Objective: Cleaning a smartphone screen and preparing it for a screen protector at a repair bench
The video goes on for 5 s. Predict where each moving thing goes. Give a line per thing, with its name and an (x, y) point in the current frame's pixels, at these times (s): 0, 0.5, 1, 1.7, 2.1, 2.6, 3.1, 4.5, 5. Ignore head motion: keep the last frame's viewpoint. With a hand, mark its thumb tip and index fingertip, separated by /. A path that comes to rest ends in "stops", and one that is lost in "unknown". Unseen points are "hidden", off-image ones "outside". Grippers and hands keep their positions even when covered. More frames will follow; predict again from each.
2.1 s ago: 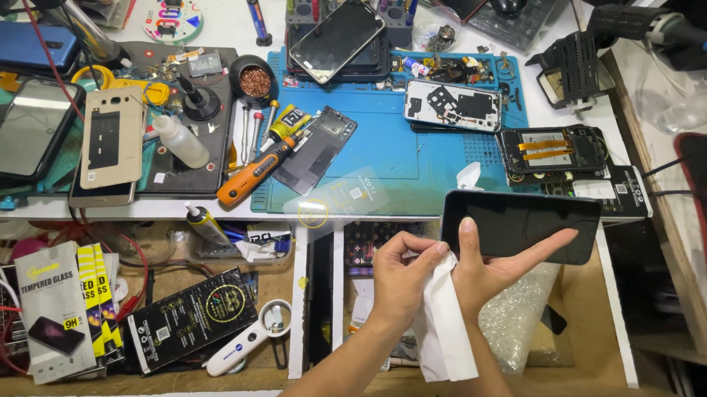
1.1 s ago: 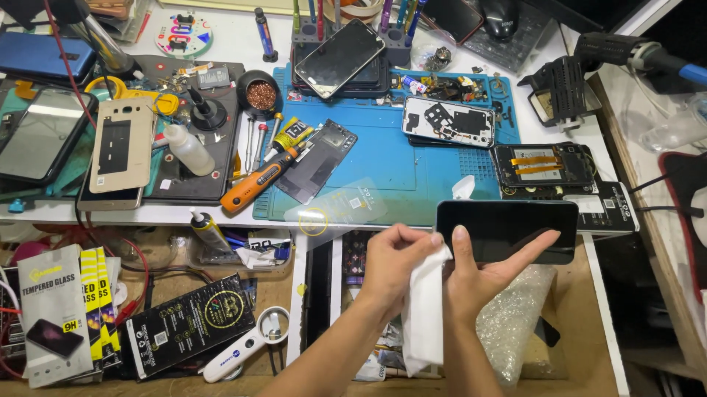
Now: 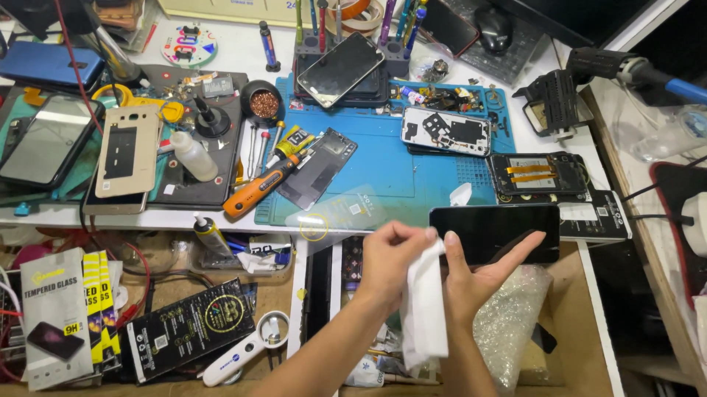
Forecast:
blue smartphone with black screen: (494, 234) (495, 232) (490, 233) (492, 236) (493, 210) (462, 201) (457, 204) (478, 224) (483, 231)
white tissue: (425, 303) (428, 286) (423, 290) (430, 281) (388, 334) (383, 323) (383, 316) (401, 321) (380, 299)
left hand: (434, 229)/(421, 235) (433, 221)/(420, 232) (430, 224)/(416, 234) (439, 221)/(425, 229) (403, 290)/(391, 292) (391, 299)/(380, 299) (388, 293)/(380, 294) (409, 282)/(398, 273) (362, 286)/(348, 294)
right hand: (454, 237)/(538, 238) (454, 232)/(538, 231) (452, 236)/(535, 234) (461, 241)/(538, 240) (469, 210)/(536, 203) (452, 203)/(498, 193) (450, 207)/(494, 198) (457, 226)/(525, 213) (462, 235)/(531, 217)

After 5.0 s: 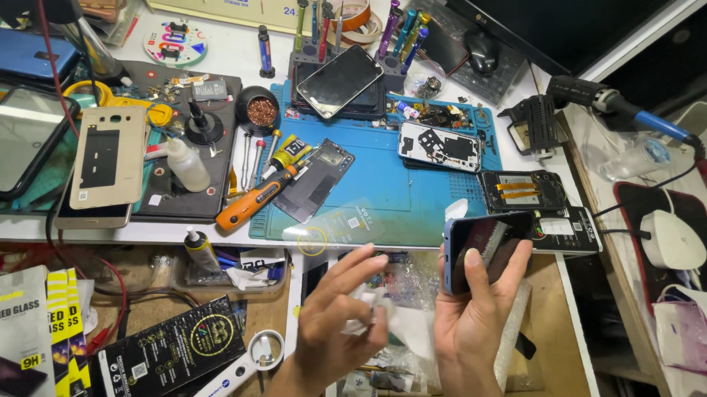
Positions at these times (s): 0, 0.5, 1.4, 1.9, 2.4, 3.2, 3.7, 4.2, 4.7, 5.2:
blue smartphone with black screen: (487, 249) (492, 252) (515, 266) (510, 274) (499, 279) (500, 257) (469, 243) (469, 244) (481, 250) (490, 257)
white tissue: (400, 322) (415, 364) (434, 358) (432, 352) (422, 350) (431, 359) (405, 351) (418, 343) (416, 342) (416, 348)
left hand: (379, 309)/(367, 318) (428, 321)/(418, 294) (444, 292)/(434, 292) (435, 278)/(420, 282) (429, 271)/(412, 273) (442, 300)/(425, 304) (422, 310)/(418, 300) (440, 294)/(433, 287) (433, 287)/(422, 291) (434, 292)/(426, 295)
right hand: (471, 254)/(528, 235) (470, 250)/(535, 236) (476, 268)/(566, 270) (465, 273)/(562, 276) (457, 283)/(552, 277) (468, 260)/(546, 256) (458, 244)/(505, 239) (459, 242)/(504, 243) (454, 251)/(526, 246) (462, 261)/(536, 257)

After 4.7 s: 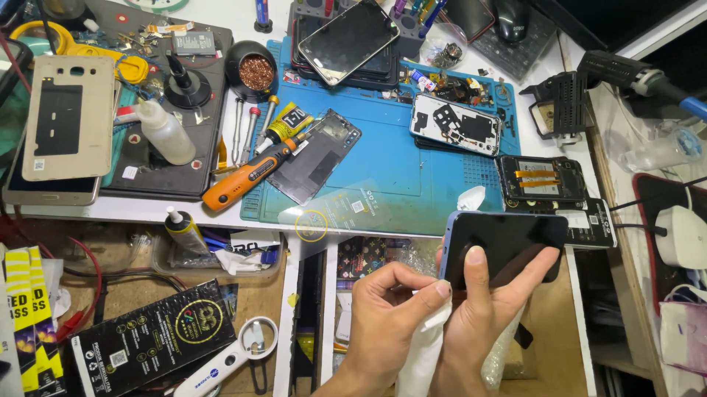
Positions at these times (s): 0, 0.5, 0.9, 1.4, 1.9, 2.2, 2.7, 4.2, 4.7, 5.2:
blue smartphone with black screen: (504, 249) (515, 257) (490, 276) (501, 279) (489, 281) (499, 278) (505, 249) (442, 134) (462, 136) (467, 141)
white tissue: (425, 347) (426, 354) (399, 327) (388, 339) (379, 346) (399, 345) (410, 321) hidden hidden (397, 298)
left hand: (447, 287)/(434, 291) (449, 293)/(439, 297) (421, 250)/(410, 256) (417, 289)/(404, 289) (418, 300)/(404, 295) (427, 290)/(414, 287) (428, 278)/(415, 269) unknown
right hand: (477, 250)/(553, 246) (485, 262)/(565, 260) (448, 287)/(543, 271) (448, 301)/(558, 271) (445, 310)/(544, 261) (456, 304)/(552, 258) (488, 251)/(546, 236) (435, 131)/(471, 126) (434, 129)/(512, 138) (437, 136)/(522, 142)

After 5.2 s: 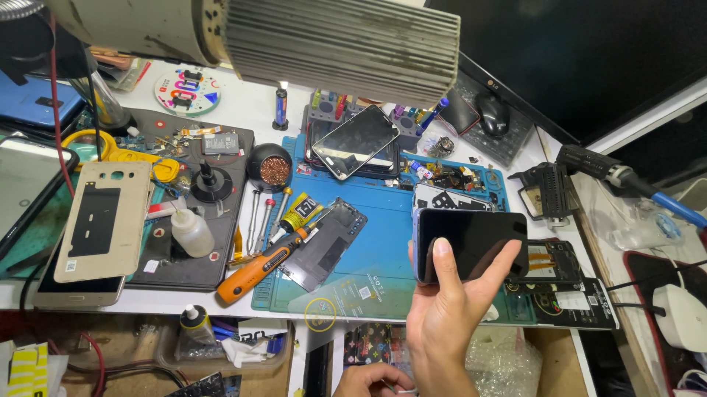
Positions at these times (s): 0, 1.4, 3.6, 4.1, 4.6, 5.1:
blue smartphone with black screen: (470, 245) (463, 282) (397, 147) (504, 286) (529, 330) (518, 328)
white tissue: (408, 393) outside hidden (387, 390) (363, 237) (352, 263)
right hand: (443, 244)/(519, 244) (451, 292)/(497, 274) (397, 128)/(466, 55) (461, 301)/(545, 273) (483, 335)/(567, 325) (475, 333)/(554, 323)

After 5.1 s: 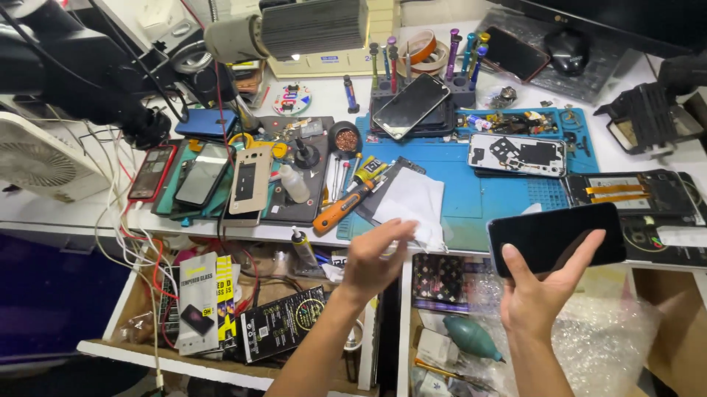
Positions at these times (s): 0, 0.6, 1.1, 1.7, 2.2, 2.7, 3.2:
translucent plastic squeeze bottle: (294, 184) (293, 175) (388, 204) (390, 212) (391, 212) (389, 201) (297, 177)
left hand: (398, 238)/(406, 224) (300, 179)/(291, 157) (382, 226)/(384, 202) (385, 237)/(386, 214) (384, 237)/(386, 212) (388, 227)/(385, 201) (307, 180)/(294, 166)

